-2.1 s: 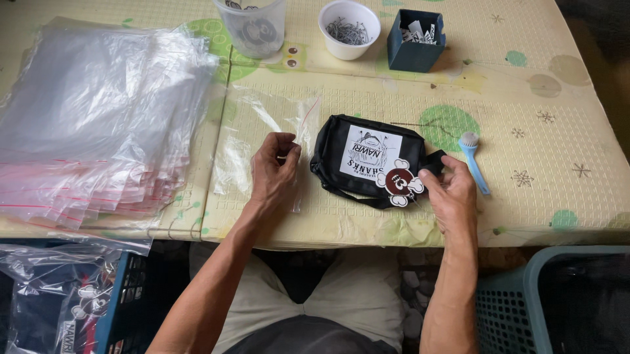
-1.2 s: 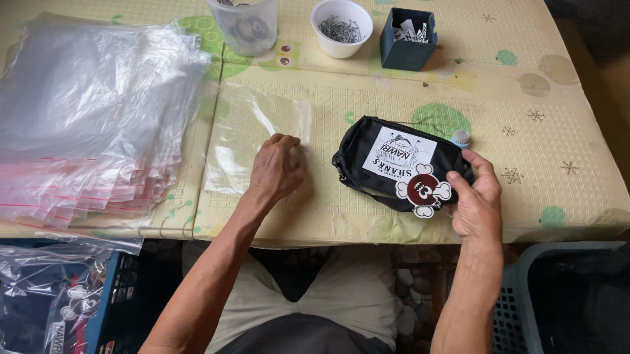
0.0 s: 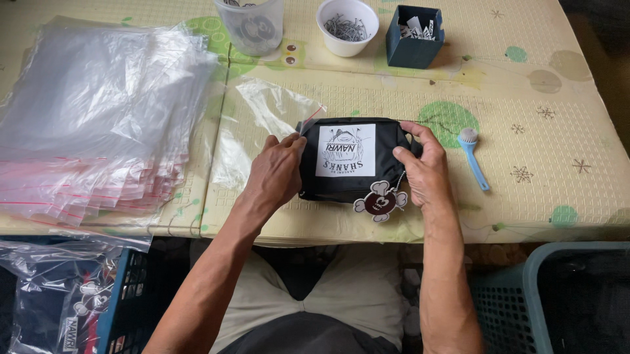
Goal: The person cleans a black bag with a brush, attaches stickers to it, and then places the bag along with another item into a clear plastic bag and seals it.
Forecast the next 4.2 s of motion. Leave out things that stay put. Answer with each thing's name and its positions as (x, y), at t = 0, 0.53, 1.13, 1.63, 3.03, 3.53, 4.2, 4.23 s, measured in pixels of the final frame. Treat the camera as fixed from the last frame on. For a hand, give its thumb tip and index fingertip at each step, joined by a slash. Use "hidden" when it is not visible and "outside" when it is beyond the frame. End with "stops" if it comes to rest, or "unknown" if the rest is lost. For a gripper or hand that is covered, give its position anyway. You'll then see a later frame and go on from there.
black pouch with white label: (349, 158) (321, 145) (320, 146) (318, 145) (329, 151) (279, 130) (261, 131) (261, 131)
clear zip bag with red seal: (264, 136) (260, 132) (257, 134) (252, 132) (296, 143) (282, 140) (280, 145) (280, 145)
skull and crossbones tag: (380, 202) (352, 197) (339, 181) (344, 162) (376, 177) (341, 173) (297, 167) (297, 167)
left hand: (289, 166)/(301, 143) (287, 166)/(294, 143) (286, 167)/(295, 144) (286, 170)/(295, 148) (356, 191)/(375, 158) (332, 168)/(335, 139) (318, 220)/(323, 184) (319, 225)/(327, 189)
right hand: (395, 148)/(404, 122) (371, 160)/(389, 136) (350, 199)/(358, 184) (342, 180)/(348, 170) (369, 187)/(385, 175) (331, 167)/(322, 161) (373, 120)/(379, 122) (374, 116)/(382, 118)

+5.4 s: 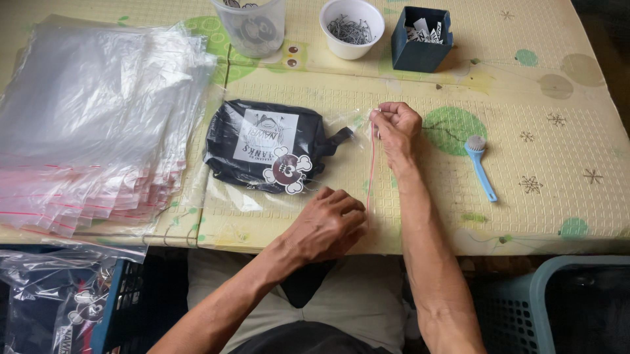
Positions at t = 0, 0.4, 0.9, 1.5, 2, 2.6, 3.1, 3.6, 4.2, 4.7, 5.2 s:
clear zip bag with red seal: (290, 160) (287, 161) (294, 156) (294, 158) (292, 157) (295, 159) (297, 154) (301, 155) (300, 153) (306, 153) (309, 152)
left hand: (362, 224)/(359, 223) (361, 105)/(364, 97) (368, 120)/(369, 116) (366, 114)/(365, 109) (367, 114)/(366, 109) (377, 111)/(374, 109) (377, 106)/(371, 108) (376, 98)/(371, 100) (367, 102)/(366, 95) (352, 99)/(365, 93) (363, 103)/(366, 96)
right hand: (372, 112)/(379, 107) (374, 112)/(381, 105) (374, 109)/(372, 110) (370, 111)/(369, 115) (368, 112)/(366, 114) (372, 114)/(369, 116) (371, 113)/(370, 114) (371, 160)/(371, 155) (373, 191)/(369, 188) (371, 204)/(371, 202) (375, 201)/(373, 196)

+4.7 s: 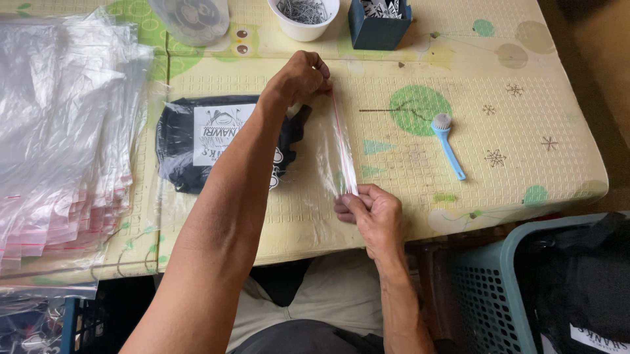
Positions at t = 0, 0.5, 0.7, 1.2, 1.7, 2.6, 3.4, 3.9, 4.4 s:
left hand: (313, 84)/(327, 78) (326, 88)/(327, 80) (330, 87)/(330, 81) (335, 87)/(337, 82) (337, 90)/(338, 85) (338, 87)/(341, 85) (342, 97)/(335, 88) (340, 94)/(341, 85) (339, 94)/(340, 86)
right hand: (344, 197)/(344, 194) (348, 194)/(346, 189) (361, 116)/(365, 115) (337, 94)/(334, 98) (337, 99)/(333, 103) (343, 125)/(342, 131) (335, 121)/(331, 129) (335, 137)/(333, 142) (342, 150)/(340, 152)

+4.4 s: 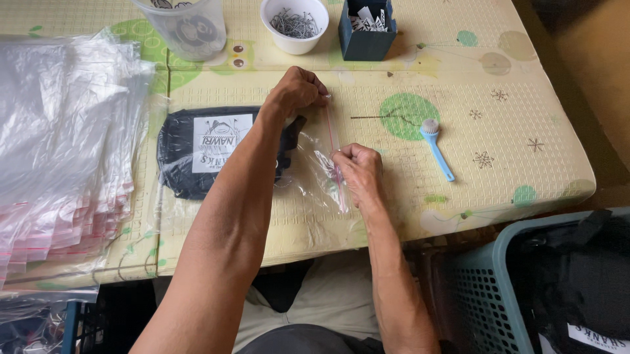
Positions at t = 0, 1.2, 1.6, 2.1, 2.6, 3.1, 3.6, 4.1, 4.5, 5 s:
left hand: (330, 103)/(332, 96) (327, 104)/(330, 96) (327, 105)/(330, 98) (327, 105)/(330, 98) (326, 101)/(326, 95) (324, 98)/(325, 94) (322, 99)/(324, 95) (314, 93)/(325, 95) (318, 102)/(326, 100) (327, 99)/(325, 93)
right hand: (334, 154)/(332, 157) (333, 176)/(336, 179) (332, 178)/(335, 182) (333, 187)/(337, 191) (336, 198)/(340, 200) (335, 187)/(335, 202) (338, 189)/(332, 199) (340, 201)/(338, 214) (342, 216)/(340, 230) (359, 148)/(360, 149)

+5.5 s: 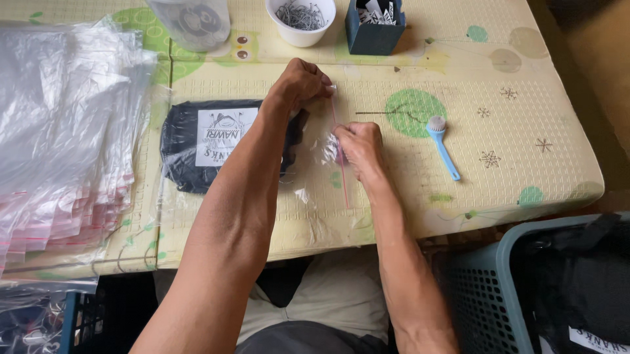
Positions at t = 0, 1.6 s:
left hand: (330, 90)/(329, 86) (295, 92)/(310, 91)
right hand: (336, 134)/(339, 146) (349, 202)/(337, 210)

